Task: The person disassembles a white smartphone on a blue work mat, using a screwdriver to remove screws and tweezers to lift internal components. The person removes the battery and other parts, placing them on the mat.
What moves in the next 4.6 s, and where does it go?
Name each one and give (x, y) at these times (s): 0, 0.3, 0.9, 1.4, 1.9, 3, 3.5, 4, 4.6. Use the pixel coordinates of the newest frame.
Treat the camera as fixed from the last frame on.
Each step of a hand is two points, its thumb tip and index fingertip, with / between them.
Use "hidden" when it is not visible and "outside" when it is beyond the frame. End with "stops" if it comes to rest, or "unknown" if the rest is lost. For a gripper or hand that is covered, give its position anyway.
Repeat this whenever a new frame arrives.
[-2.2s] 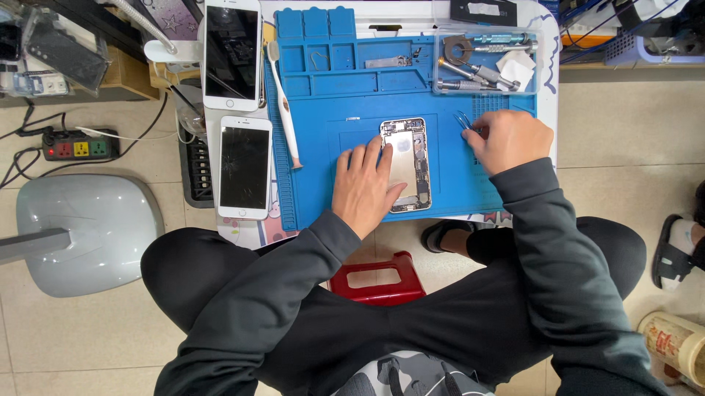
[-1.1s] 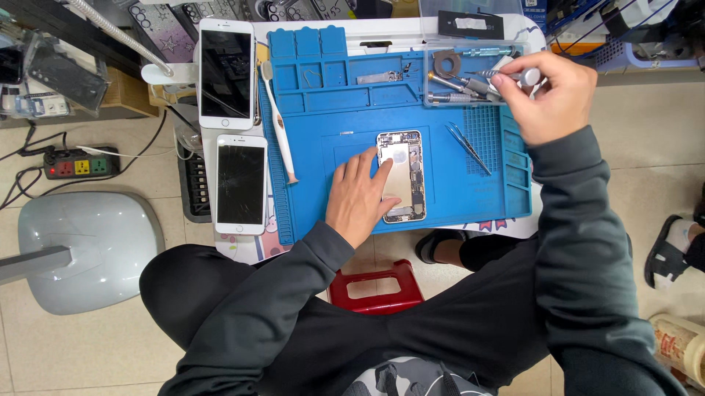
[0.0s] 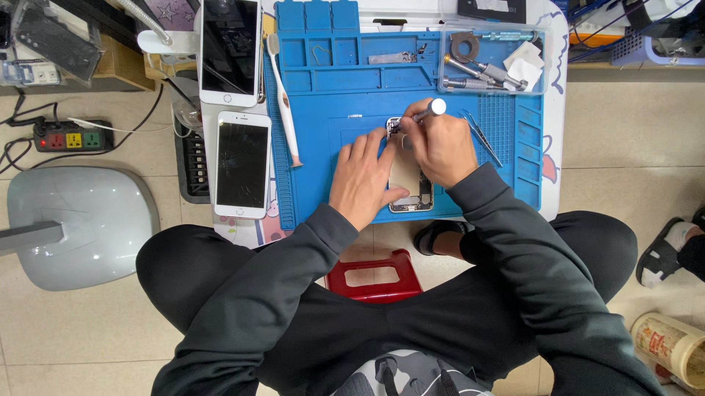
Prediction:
slim silver screwdriver: (422, 114) (424, 113) (422, 111) (411, 115) (406, 126) stops
right hand: (405, 117)/(409, 118) (407, 114)/(408, 115) (406, 113)/(408, 115) (397, 120)/(414, 82) (404, 127)/(394, 93) (404, 99)/(407, 96) (403, 116)/(399, 110) (403, 107)/(399, 105) (408, 113)/(401, 105)

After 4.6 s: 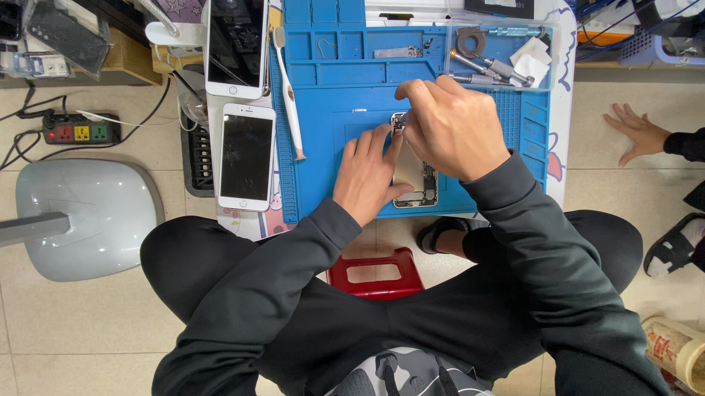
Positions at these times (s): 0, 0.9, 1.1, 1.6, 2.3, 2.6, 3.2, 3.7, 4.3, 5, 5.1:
curved metal tweezers: (492, 139) (492, 139) (492, 139) (492, 139) (492, 139) (492, 139) (491, 136) (480, 146) (503, 140) (480, 156) (480, 157)
slim silver screwdriver: (405, 119) (453, 100) (454, 103) (460, 99) (530, 54) (516, 61) stops
left hand: (410, 189)/(399, 137) (407, 156)/(397, 133) (400, 133)/(398, 118) (398, 128)/(400, 122) (400, 130)/(396, 125) (404, 129)/(399, 125) (407, 135)/(404, 133) (408, 136)/(407, 128) (410, 138)/(412, 128) stops
right hand: (413, 107)/(406, 98) (460, 86)/(462, 80) (469, 81)/(473, 77) (474, 77)/(477, 74) (538, 58)/(532, 50) (531, 63)/(526, 55) (488, 136)/(493, 134) (486, 122)/(467, 108) (450, 130)/(457, 125) (436, 143)/(439, 144) (437, 142)/(438, 145)

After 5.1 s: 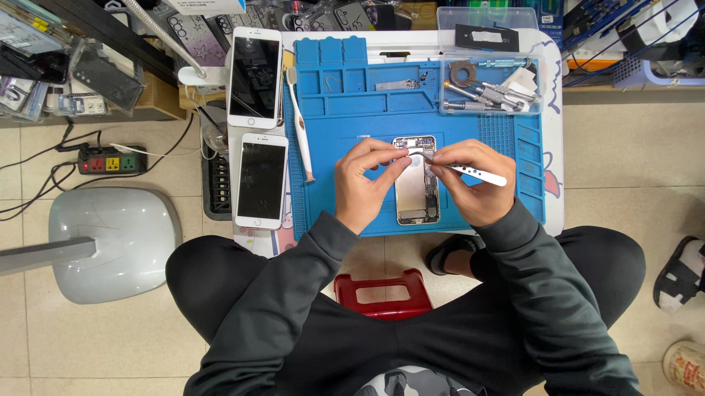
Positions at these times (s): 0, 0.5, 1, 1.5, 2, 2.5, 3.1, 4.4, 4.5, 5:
curved metal tweezers: (464, 169) (460, 170) (455, 171) (454, 166) (428, 131) (377, 127) (366, 133) (467, 165) (472, 166) (464, 167)
left hand: (409, 159)/(409, 151) (410, 159)/(410, 153) (409, 160)/(410, 153) (411, 163)/(408, 151) (414, 211)/(400, 163) (414, 210)/(396, 177) (415, 210)/(395, 178) (417, 197)/(399, 152) stops
right hand: (432, 160)/(432, 163) (428, 162)/(428, 163) (425, 163)/(425, 164) (426, 160)/(429, 162) (417, 128)/(416, 127) (375, 126)/(373, 123) (364, 130)/(361, 126) (471, 160)/(469, 157) (477, 163)/(475, 160) (506, 97)/(504, 89)

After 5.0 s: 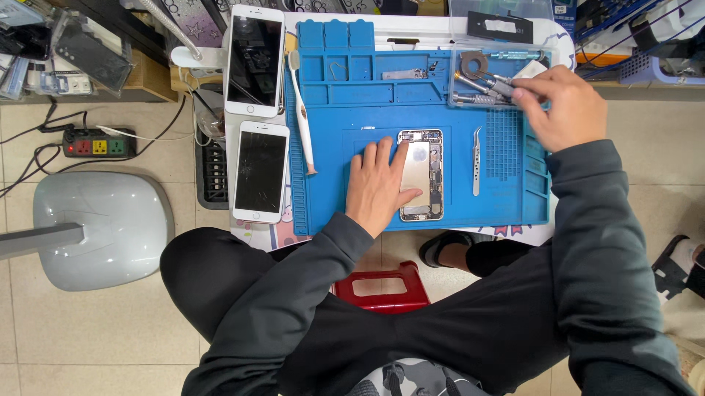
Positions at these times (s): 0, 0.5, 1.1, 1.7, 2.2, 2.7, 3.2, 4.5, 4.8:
thick gray-handled screwdriver: (502, 89) (506, 89) (516, 80) (456, 116) (436, 117) (430, 120) (424, 125) (405, 134) (404, 136)
right hand: (518, 91)/(515, 83) (517, 85)/(522, 80) (521, 83)/(526, 76) (453, 125)/(456, 123) (423, 125)/(425, 118) (419, 128)/(419, 120) (410, 131)/(415, 107) (413, 117)/(409, 114) (412, 121)/(410, 120)

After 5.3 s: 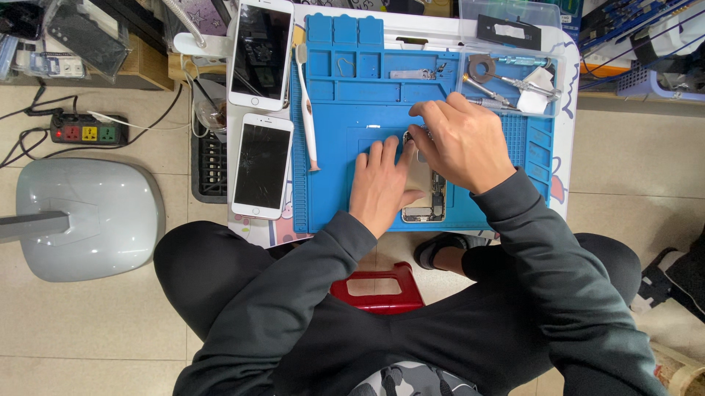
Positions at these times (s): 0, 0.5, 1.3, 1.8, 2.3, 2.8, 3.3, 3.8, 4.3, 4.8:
curved metal tweezers: (493, 173) (493, 173) (493, 173) (493, 173) (493, 173) (493, 173) (481, 181) (480, 156) (467, 135) (463, 137)
thick gray-handled screwdriver: (412, 134) (429, 136) (452, 123) (485, 116) (536, 95) (522, 96) (515, 95) stops
right hand: (418, 123)/(417, 115) (426, 141)/(423, 122) (444, 124)/(453, 96) (457, 112)/(470, 102) (529, 97)/(532, 86) (515, 95)/(510, 92) (479, 156)/(475, 147) (468, 148)/(479, 123) (432, 132)/(430, 127) (428, 137)/(426, 132)

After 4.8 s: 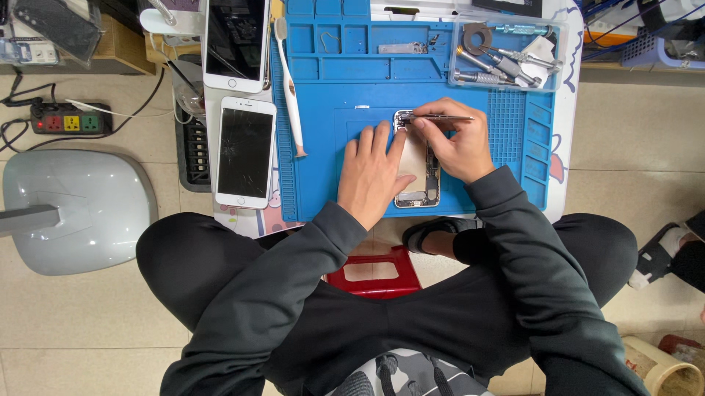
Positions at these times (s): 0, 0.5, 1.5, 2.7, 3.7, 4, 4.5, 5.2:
curved metal tweezers: (441, 118) (456, 118) (479, 113) (487, 110) stops

